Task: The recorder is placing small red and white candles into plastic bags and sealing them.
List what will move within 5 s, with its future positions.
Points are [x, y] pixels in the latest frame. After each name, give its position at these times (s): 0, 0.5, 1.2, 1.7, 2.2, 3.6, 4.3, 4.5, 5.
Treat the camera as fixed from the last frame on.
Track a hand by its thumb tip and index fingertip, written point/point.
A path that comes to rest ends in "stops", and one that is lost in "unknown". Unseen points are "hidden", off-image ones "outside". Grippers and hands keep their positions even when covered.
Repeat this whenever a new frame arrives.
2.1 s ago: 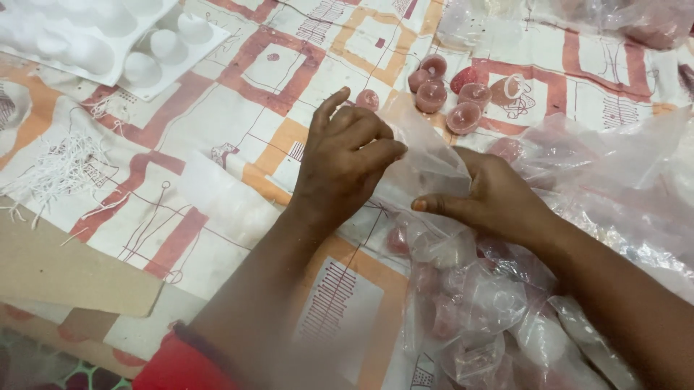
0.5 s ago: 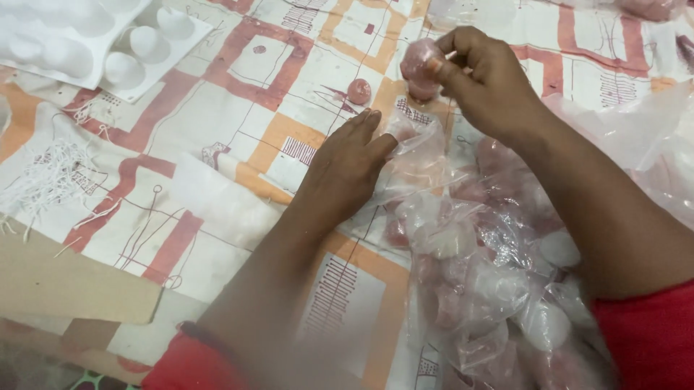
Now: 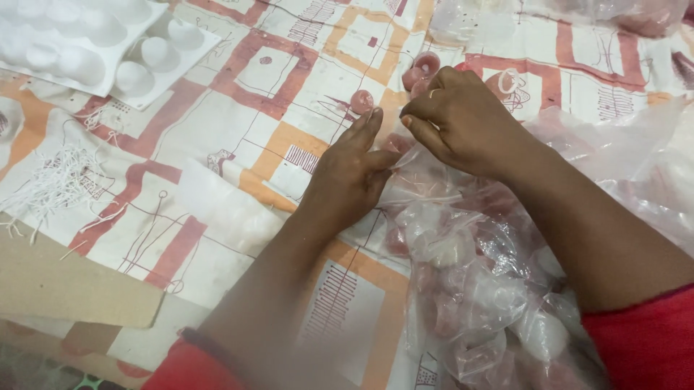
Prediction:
clear zip bag for red candles: [414, 173] [408, 148] [405, 158] [403, 166] [422, 172] [397, 157] [475, 165] [509, 178] [532, 164]
small dusty red candle: hidden [463, 97] [427, 109] [391, 120] hidden hidden hidden hidden hidden
left hand: [391, 168]/[399, 153] [375, 148]/[371, 136] [372, 155]/[374, 138] [370, 155]/[383, 139] [382, 182]/[392, 171] [366, 139]/[377, 125] [417, 159]/[401, 105] [455, 190]/[456, 173] [468, 163]/[451, 160]
right hand: [408, 124]/[408, 116] [464, 113]/[471, 89] [421, 158]/[423, 148] [407, 123]/[403, 116] [397, 112]/[389, 81] [389, 112]/[391, 102] [500, 153]/[508, 147] [550, 144]/[562, 116] [544, 171]/[571, 132]

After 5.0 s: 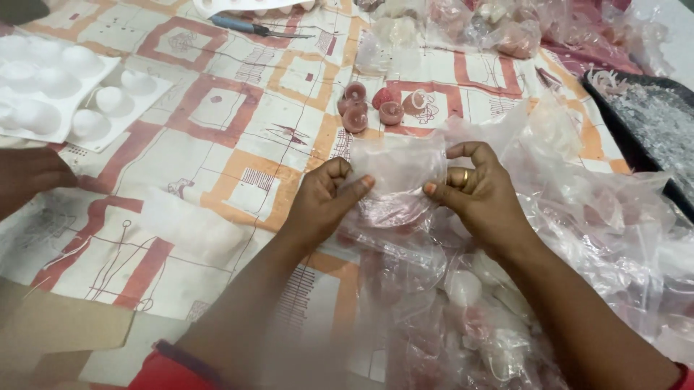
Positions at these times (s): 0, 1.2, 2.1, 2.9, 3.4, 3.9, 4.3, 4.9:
clear zip bag for red candles: [398, 184] [388, 200] [405, 228] stops
clear bag of white candles: [388, 46] [388, 46] [388, 46] [388, 46] [345, 126] [345, 148] [328, 156] [322, 179]
left hand: [370, 189]/[357, 188] [357, 186]/[351, 182] [380, 231]/[373, 180] [352, 208]/[341, 173] [343, 197]/[289, 145] [333, 198]/[288, 149] [279, 168]/[256, 134] [296, 164]/[289, 161]
right hand: [431, 187]/[447, 152] [418, 186]/[411, 186] [412, 138]/[406, 128] [392, 93]/[397, 96] [363, 65]/[359, 56] [394, 108]/[387, 81] [374, 131]/[365, 111] [375, 115]/[373, 119]

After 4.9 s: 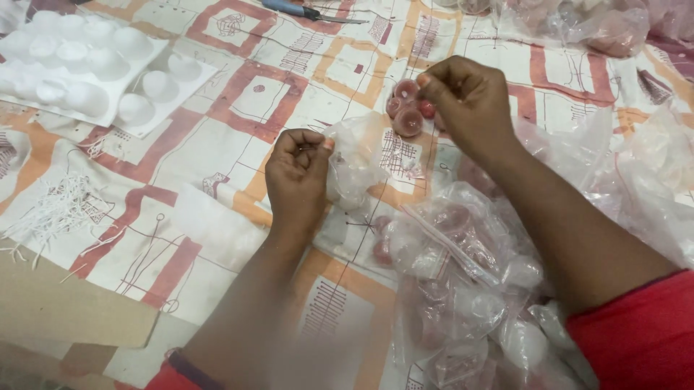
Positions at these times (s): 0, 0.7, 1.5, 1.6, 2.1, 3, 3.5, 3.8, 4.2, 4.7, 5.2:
clear bag of white candles: [356, 160] [376, 135] [355, 128] [360, 134] [363, 166] [500, 61] hidden hidden hidden hidden hidden
left hand: [328, 143]/[320, 140] [331, 138]/[315, 116] [308, 137]/[317, 152] [310, 137]/[319, 152] [316, 138]/[323, 141] [361, 166]/[326, 128] [319, 173]/[278, 121] [43, 383]/[6, 307] outside outside outside
right hand: [420, 89]/[417, 94] [400, 128]/[385, 120] [372, 163]/[370, 77] [371, 182]/[364, 103] [382, 164]/[376, 148] [531, 57]/[536, 58] [441, 103]/[453, 59] [251, 273]/[236, 225] outside outside outside

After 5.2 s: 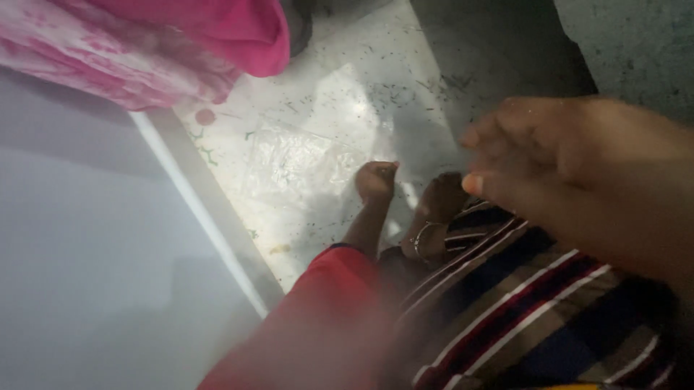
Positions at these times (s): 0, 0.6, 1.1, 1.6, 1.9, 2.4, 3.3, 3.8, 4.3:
empty clear zip bag: [352, 119] outside outside outside outside hidden hidden hidden hidden
left hand: [397, 165]/[392, 170] outside unknown

